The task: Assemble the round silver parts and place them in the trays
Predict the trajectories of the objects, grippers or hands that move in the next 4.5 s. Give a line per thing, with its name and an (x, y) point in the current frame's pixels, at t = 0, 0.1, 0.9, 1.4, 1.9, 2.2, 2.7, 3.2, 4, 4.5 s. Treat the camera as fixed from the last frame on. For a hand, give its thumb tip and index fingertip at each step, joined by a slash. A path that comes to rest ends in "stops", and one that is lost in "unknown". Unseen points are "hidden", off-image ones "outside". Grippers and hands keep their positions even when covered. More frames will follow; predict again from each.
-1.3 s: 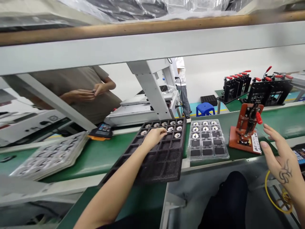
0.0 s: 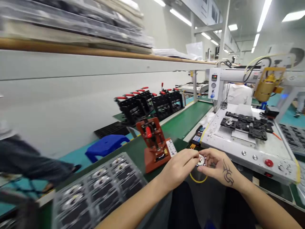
round silver watch case: (201, 160) (216, 154) (259, 128) (229, 120) (235, 118) (235, 118) (235, 118) (235, 118) hidden hidden
round silver watch case: (229, 123) (229, 123) (228, 113) (215, 123) (216, 143) (234, 171) (232, 177) (230, 177) (230, 170) (228, 172)
small round silver disc: hidden hidden hidden hidden hidden hidden hidden hidden (241, 176) (238, 182)
left hand: (197, 164)/(203, 164) (209, 154)/(216, 151) (230, 119)/(229, 115) (213, 128)/(214, 121) (215, 149)/(215, 141) (231, 177)/(234, 168) (229, 185)/(233, 178) (228, 184)/(234, 176) (234, 180)/(229, 170) (226, 173)/(229, 171)
right hand: (197, 169)/(197, 158) (213, 162)/(212, 152) (250, 133)/(250, 129) (225, 122)/(228, 122) (262, 130)/(258, 128) (284, 165)/(294, 169) (241, 176)/(238, 171) (243, 189)/(239, 189) (243, 173)/(244, 179) (239, 177)/(242, 187)

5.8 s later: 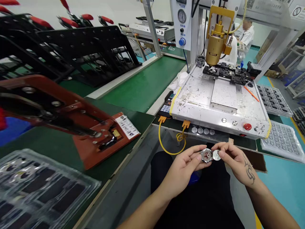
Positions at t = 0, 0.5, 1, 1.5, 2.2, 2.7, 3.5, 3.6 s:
round silver watch case: (206, 155) (206, 156) (207, 156) (203, 152) (187, 154) (168, 137) (116, 139) (119, 138)
small round silver disc: (216, 155) (207, 157) (208, 158) (204, 152) (187, 154) (167, 136) (115, 138) (118, 137)
red toggle press lever: (2, 119) (2, 119) (2, 119) (2, 119) (2, 119) (15, 121) outside outside
left hand: (204, 155)/(207, 147) (206, 156)/(209, 148) (206, 157)/(211, 149) (200, 157)/(203, 139) (190, 155)/(187, 156) (14, 119)/outside unknown
right hand: (219, 151)/(221, 157) (210, 154)/(214, 160) (209, 154)/(213, 160) (206, 155)/(203, 153) (189, 163)/(184, 146) (172, 143)/(169, 129) (122, 143)/(125, 129) (125, 143)/(127, 129)

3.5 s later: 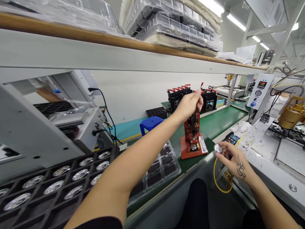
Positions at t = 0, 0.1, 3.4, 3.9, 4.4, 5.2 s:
round silver watch case: hidden hidden hidden hidden (268, 133) (274, 120)
round silver watch case: (218, 149) (218, 149) (193, 149) hidden hidden hidden
round silver watch case: hidden (163, 145) (180, 143) (287, 170) outside (300, 141)
small round silver disc: (218, 148) (218, 148) (193, 148) hidden hidden hidden
red toggle press lever: (197, 101) (193, 100) (195, 123) stops
left hand: (202, 88)/(202, 104) (193, 90)/(196, 98) (179, 145)/(179, 145) (257, 173)/(266, 176) (273, 142)/(273, 134) (280, 128)/(280, 122)
right hand: (217, 153)/(217, 146) (217, 153)/(217, 147) (261, 188)/(251, 183) (256, 174)/(256, 163) outside (278, 144)/(280, 140)

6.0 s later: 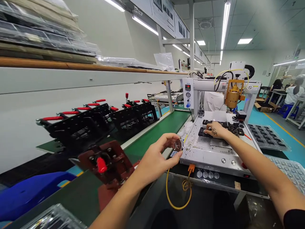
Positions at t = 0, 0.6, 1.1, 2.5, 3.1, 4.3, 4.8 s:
round silver watch case: (177, 145) (210, 181) (212, 192) (213, 184) (204, 187) (203, 200) (203, 199)
small round silver disc: hidden hidden hidden (229, 184) (219, 184) (212, 201) (206, 202)
left hand: (181, 150)/(180, 140) (210, 187)/(211, 177) (211, 200)/(215, 191) (212, 189)/(214, 180) (206, 193)/(205, 182) (199, 198)/(204, 190) (200, 199)/(205, 191)
right hand: (204, 131)/(207, 130) (259, 163)/(266, 165) (224, 186)/(220, 185) (228, 183)/(231, 185) (220, 191)/(222, 195) (212, 195)/(217, 205) (208, 197)/(213, 205)

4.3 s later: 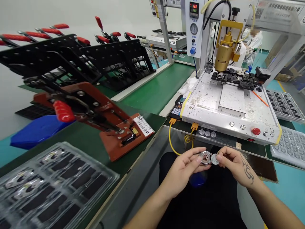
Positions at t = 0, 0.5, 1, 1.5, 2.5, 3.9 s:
round silver watch case: (205, 158) (206, 158) (206, 159) (206, 159) (204, 151) (159, 132)
small round silver disc: (215, 159) (209, 160) (207, 160) (207, 160) (204, 151) (159, 131)
red toggle press lever: (64, 112) (64, 112) (64, 112) (64, 112) (64, 112) outside
left hand: (203, 156)/(206, 149) (205, 159)/(208, 150) (207, 159)/(210, 150) (208, 160)/(211, 151) (202, 156)/(199, 143) unknown
right hand: (216, 155)/(219, 162) (212, 156)/(216, 162) (210, 157)/(214, 163) (210, 157)/(214, 163) (205, 151)/(207, 152) (163, 137)/(161, 125)

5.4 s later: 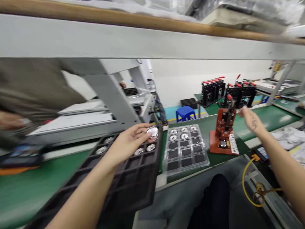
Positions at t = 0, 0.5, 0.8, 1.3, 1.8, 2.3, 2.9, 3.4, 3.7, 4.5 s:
round silver watch case: (152, 132) (93, 160) (104, 161) (105, 159) hidden hidden hidden hidden hidden hidden
round silver watch case: (184, 135) (184, 135) (184, 135) (184, 135) (260, 168) outside outside outside outside outside
small round silver disc: (152, 132) (94, 160) (104, 161) (105, 159) hidden hidden hidden hidden hidden hidden
red toggle press lever: (230, 99) (232, 116) (234, 120) stops
left hand: (155, 133)/(152, 126) (102, 158)/(100, 160) (112, 159)/(110, 162) (187, 134)/(184, 133) (253, 165)/(261, 171) outside outside outside outside outside
right hand: (241, 104)/(235, 112) (236, 131)/(228, 130) unknown

